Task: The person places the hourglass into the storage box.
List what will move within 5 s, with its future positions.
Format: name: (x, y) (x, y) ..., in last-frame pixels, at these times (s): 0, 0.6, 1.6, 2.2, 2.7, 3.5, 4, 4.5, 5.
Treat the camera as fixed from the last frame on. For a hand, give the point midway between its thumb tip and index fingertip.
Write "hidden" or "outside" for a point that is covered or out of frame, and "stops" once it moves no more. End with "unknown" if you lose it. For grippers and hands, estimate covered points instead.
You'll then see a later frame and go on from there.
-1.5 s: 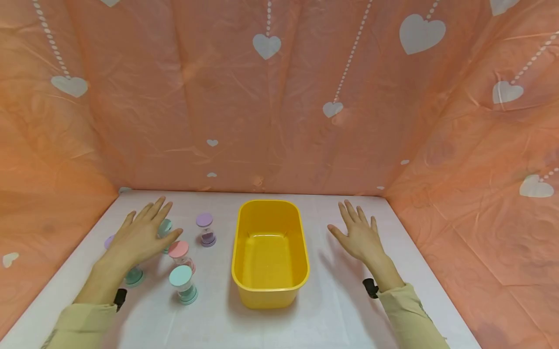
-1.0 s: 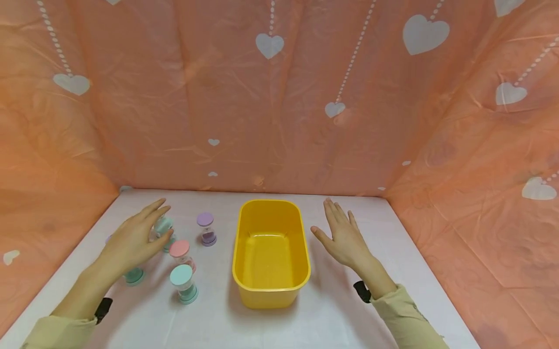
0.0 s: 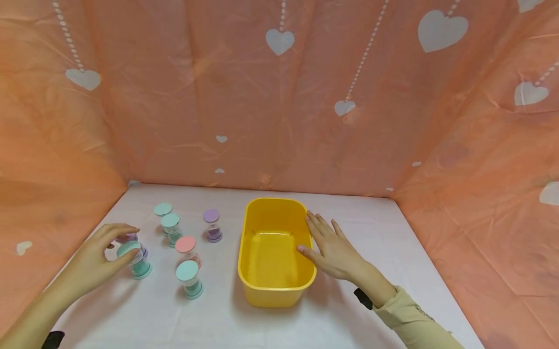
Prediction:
mint green hourglass: (135, 261) (135, 261) (137, 266) (144, 249) (153, 229) (216, 201) (261, 205) (282, 217) (285, 233)
left hand: (134, 242) (133, 249) (136, 254) (139, 241) (149, 221) (215, 196) (261, 199) (283, 213) (286, 228)

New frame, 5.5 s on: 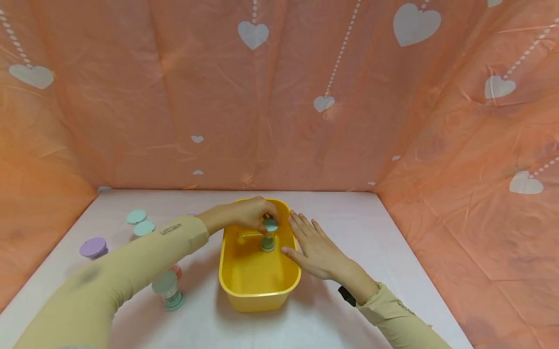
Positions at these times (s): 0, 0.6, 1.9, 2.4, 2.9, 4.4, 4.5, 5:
purple hourglass: (97, 251) (97, 251) (97, 251) (97, 251) (97, 251) (89, 254) stops
left hand: (271, 231) (271, 228) (203, 209) (130, 217) (87, 237) (90, 251) stops

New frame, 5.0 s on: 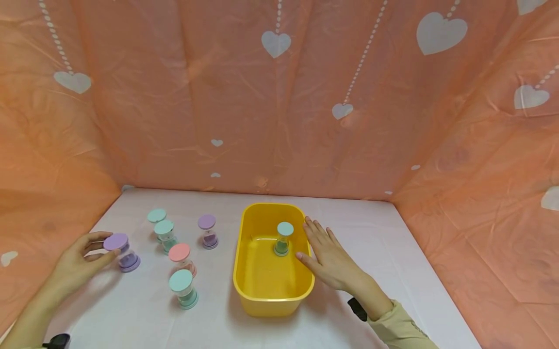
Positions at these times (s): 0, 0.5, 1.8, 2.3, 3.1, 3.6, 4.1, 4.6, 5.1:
purple hourglass: (122, 252) (120, 238) (236, 205) (264, 215) (264, 237) stops
left hand: (113, 246) (109, 229) (230, 195) (260, 205) (261, 232) (262, 236) (262, 234) (261, 228) (244, 218)

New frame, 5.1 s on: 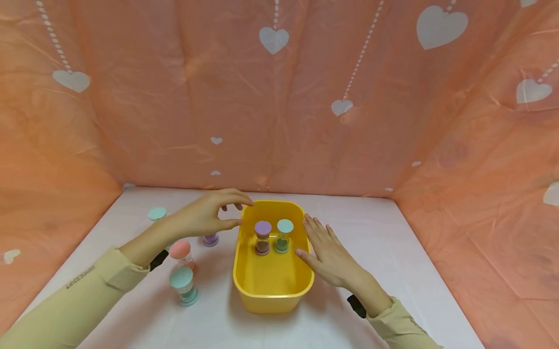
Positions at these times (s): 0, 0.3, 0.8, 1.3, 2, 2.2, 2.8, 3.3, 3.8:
mint green hourglass: (158, 215) (158, 215) (158, 215) (158, 215) (158, 217) (158, 217) (157, 214) (156, 202) (173, 192)
left hand: (243, 215) (218, 214) (160, 207) (140, 212) (152, 214) (154, 214) (152, 210) (149, 194) (167, 184)

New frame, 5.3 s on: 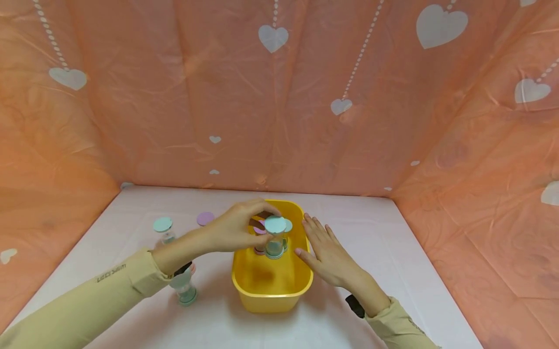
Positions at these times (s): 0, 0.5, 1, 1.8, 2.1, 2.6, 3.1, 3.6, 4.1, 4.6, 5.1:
mint green hourglass: (275, 238) (284, 247) (283, 255) stops
left hand: (274, 230) (283, 242) (282, 249) (283, 250) (281, 246) (270, 227) (231, 210) (181, 206) (149, 217) (159, 223) (164, 224)

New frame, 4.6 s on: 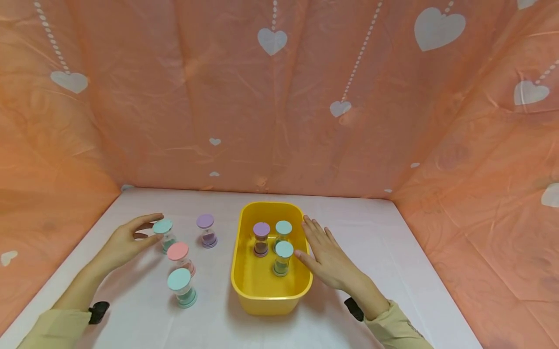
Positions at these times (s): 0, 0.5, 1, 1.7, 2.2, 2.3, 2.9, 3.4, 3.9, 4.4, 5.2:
mint green hourglass: (165, 236) (166, 235) (166, 235) (166, 227) (174, 216) (177, 213) (201, 208) (234, 211) (256, 227) (264, 240) (266, 253)
left hand: (159, 225) (164, 226) (163, 226) (163, 216) (170, 206) (173, 203) (199, 197) (232, 203) (257, 221) (265, 236) (266, 248)

